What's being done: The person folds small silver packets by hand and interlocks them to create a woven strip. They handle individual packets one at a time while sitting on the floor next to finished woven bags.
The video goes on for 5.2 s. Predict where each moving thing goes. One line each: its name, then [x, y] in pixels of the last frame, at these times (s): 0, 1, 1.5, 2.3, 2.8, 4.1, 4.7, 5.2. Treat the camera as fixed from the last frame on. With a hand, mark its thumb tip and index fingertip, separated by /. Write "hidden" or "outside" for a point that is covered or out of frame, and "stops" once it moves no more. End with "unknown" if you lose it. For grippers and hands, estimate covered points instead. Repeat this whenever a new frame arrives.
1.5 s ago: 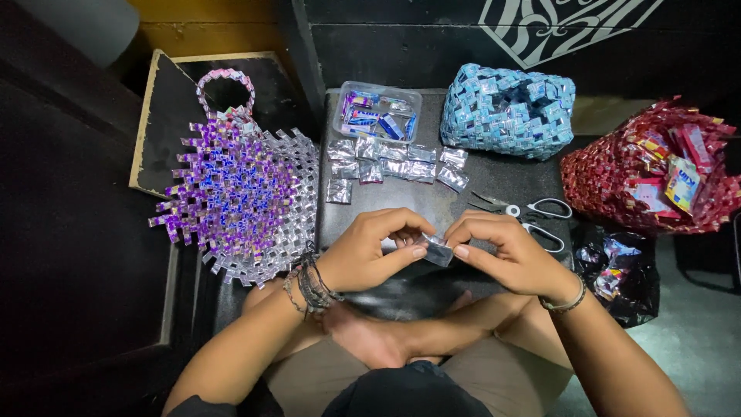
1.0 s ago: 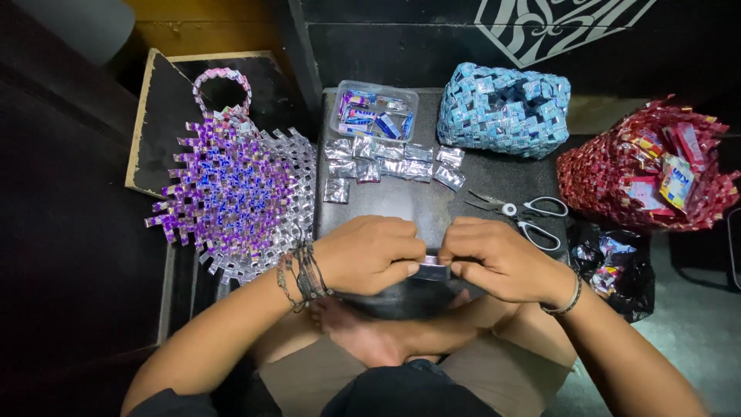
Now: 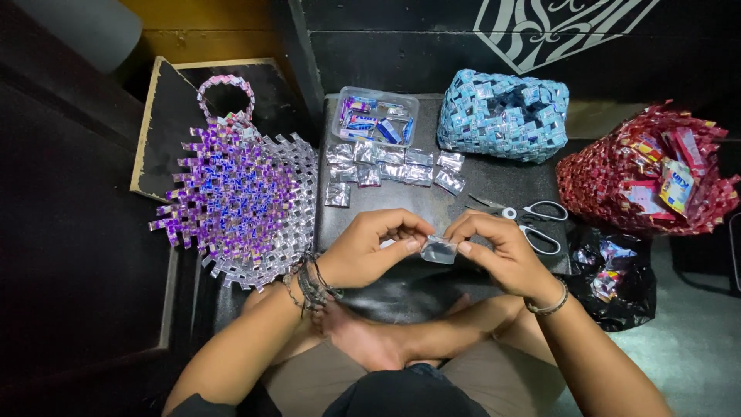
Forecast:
small silver foil packet: [438, 250] [414, 237] [416, 215] [464, 206] [531, 205] hidden hidden hidden
small silver foil packet: [338, 195] [338, 195] [338, 195] [338, 195] [338, 195] [338, 195] [407, 223] [406, 225]
left hand: [415, 243]/[428, 233] [409, 241]/[415, 227] [411, 211]/[412, 206] [363, 213]/[366, 210] [352, 207]/[348, 194] [322, 197]/[343, 209] [376, 199]/[373, 203] [398, 205]/[393, 205]
right hand: [459, 245]/[455, 251] [418, 241]/[416, 233] [419, 218]/[421, 220] [473, 215]/[472, 210] [526, 210]/[530, 206] [373, 211]/[363, 182] [407, 209]/[416, 207] [408, 210]/[406, 194]

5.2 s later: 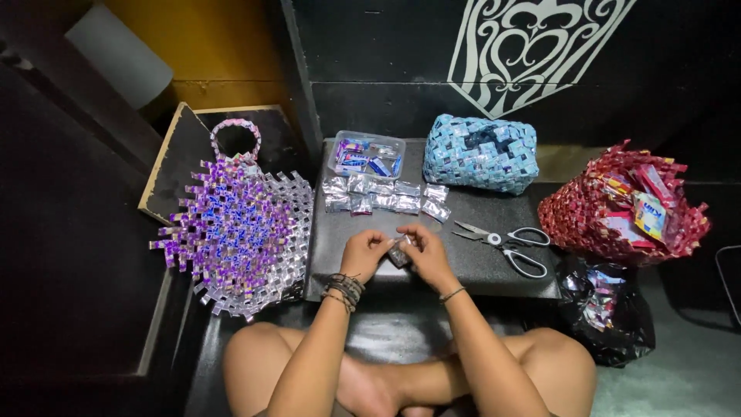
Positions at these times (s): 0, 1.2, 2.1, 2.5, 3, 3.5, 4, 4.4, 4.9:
right hand: [400, 247]/[399, 232] [398, 251]/[405, 240] [398, 252]/[403, 241] [401, 248]/[403, 240] [395, 251]/[399, 242] [396, 248]/[399, 249] [407, 243]/[401, 247] stops

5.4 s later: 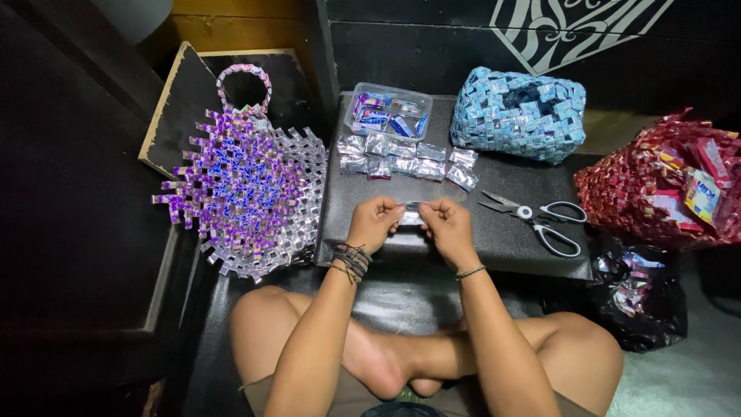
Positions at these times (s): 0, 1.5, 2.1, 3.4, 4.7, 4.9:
right hand: [422, 207]/[422, 210] [423, 211]/[420, 205] [426, 216]/[421, 210] [417, 212]/[417, 211] [436, 198]/[426, 203] [414, 211]/[418, 211]

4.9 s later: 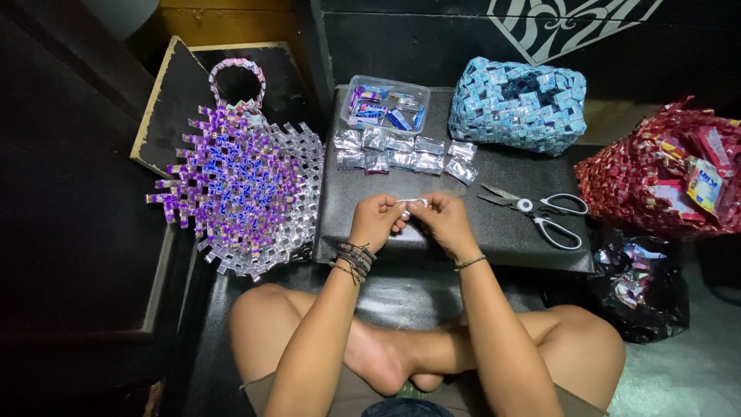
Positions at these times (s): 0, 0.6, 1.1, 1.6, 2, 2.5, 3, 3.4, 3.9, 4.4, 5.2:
left hand: [403, 205]/[402, 207] [401, 202]/[403, 205] [398, 202]/[401, 205] [399, 201]/[402, 204] [389, 191]/[401, 202] [403, 203]/[402, 207] [402, 197]/[404, 203] [406, 195]/[407, 200] [401, 200]/[404, 205] [397, 198]/[401, 203] [392, 197]/[397, 204]
right hand: [411, 206]/[416, 205] [420, 197]/[418, 207] [431, 196]/[420, 198] [411, 196]/[413, 206] [418, 193]/[413, 200] [427, 193]/[416, 201] [415, 192]/[414, 202] [420, 192]/[413, 200] [423, 192]/[416, 201] [435, 190]/[421, 199] [421, 192]/[418, 215]

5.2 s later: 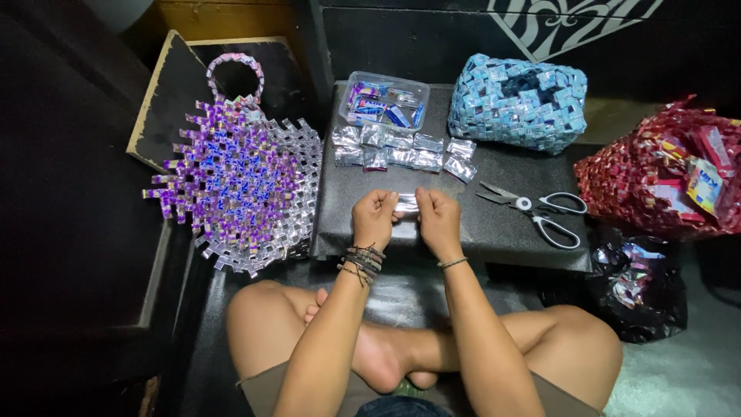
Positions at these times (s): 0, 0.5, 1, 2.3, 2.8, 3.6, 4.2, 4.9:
left hand: [392, 194]/[396, 201] [406, 200]/[404, 208] [392, 195]/[400, 205] [396, 202]/[397, 202] [391, 198]/[394, 198] [395, 200]/[398, 197] [396, 204]/[399, 196] [398, 205]/[401, 198]
right hand: [420, 189]/[417, 212] [420, 191]/[417, 214] [425, 191]/[418, 210] [405, 197]/[406, 202] [414, 196]/[413, 203] [423, 205]/[419, 197] [421, 210]/[418, 201] [414, 214]/[419, 213]

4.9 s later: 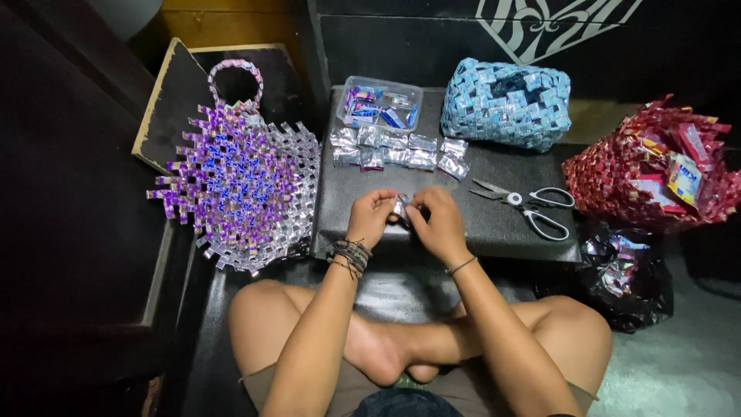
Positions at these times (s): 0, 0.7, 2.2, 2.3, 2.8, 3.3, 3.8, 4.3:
small silver foil packet: [402, 207] [409, 206] [410, 206] [409, 205] [410, 210] [411, 237] [419, 246] [422, 246]
left hand: [394, 202]/[396, 195] [401, 215]/[401, 194] [397, 211]/[396, 213] [398, 210]/[395, 206] [396, 207]/[403, 200] [410, 233]/[404, 233] [418, 260]/[415, 237] [415, 255]/[418, 254]
right hand: [409, 209]/[413, 208] [413, 205]/[415, 213] [419, 212]/[424, 195] [419, 212]/[422, 195] [420, 215]/[420, 196] [416, 244]/[417, 230] [424, 251]/[424, 234] [431, 254]/[425, 247]

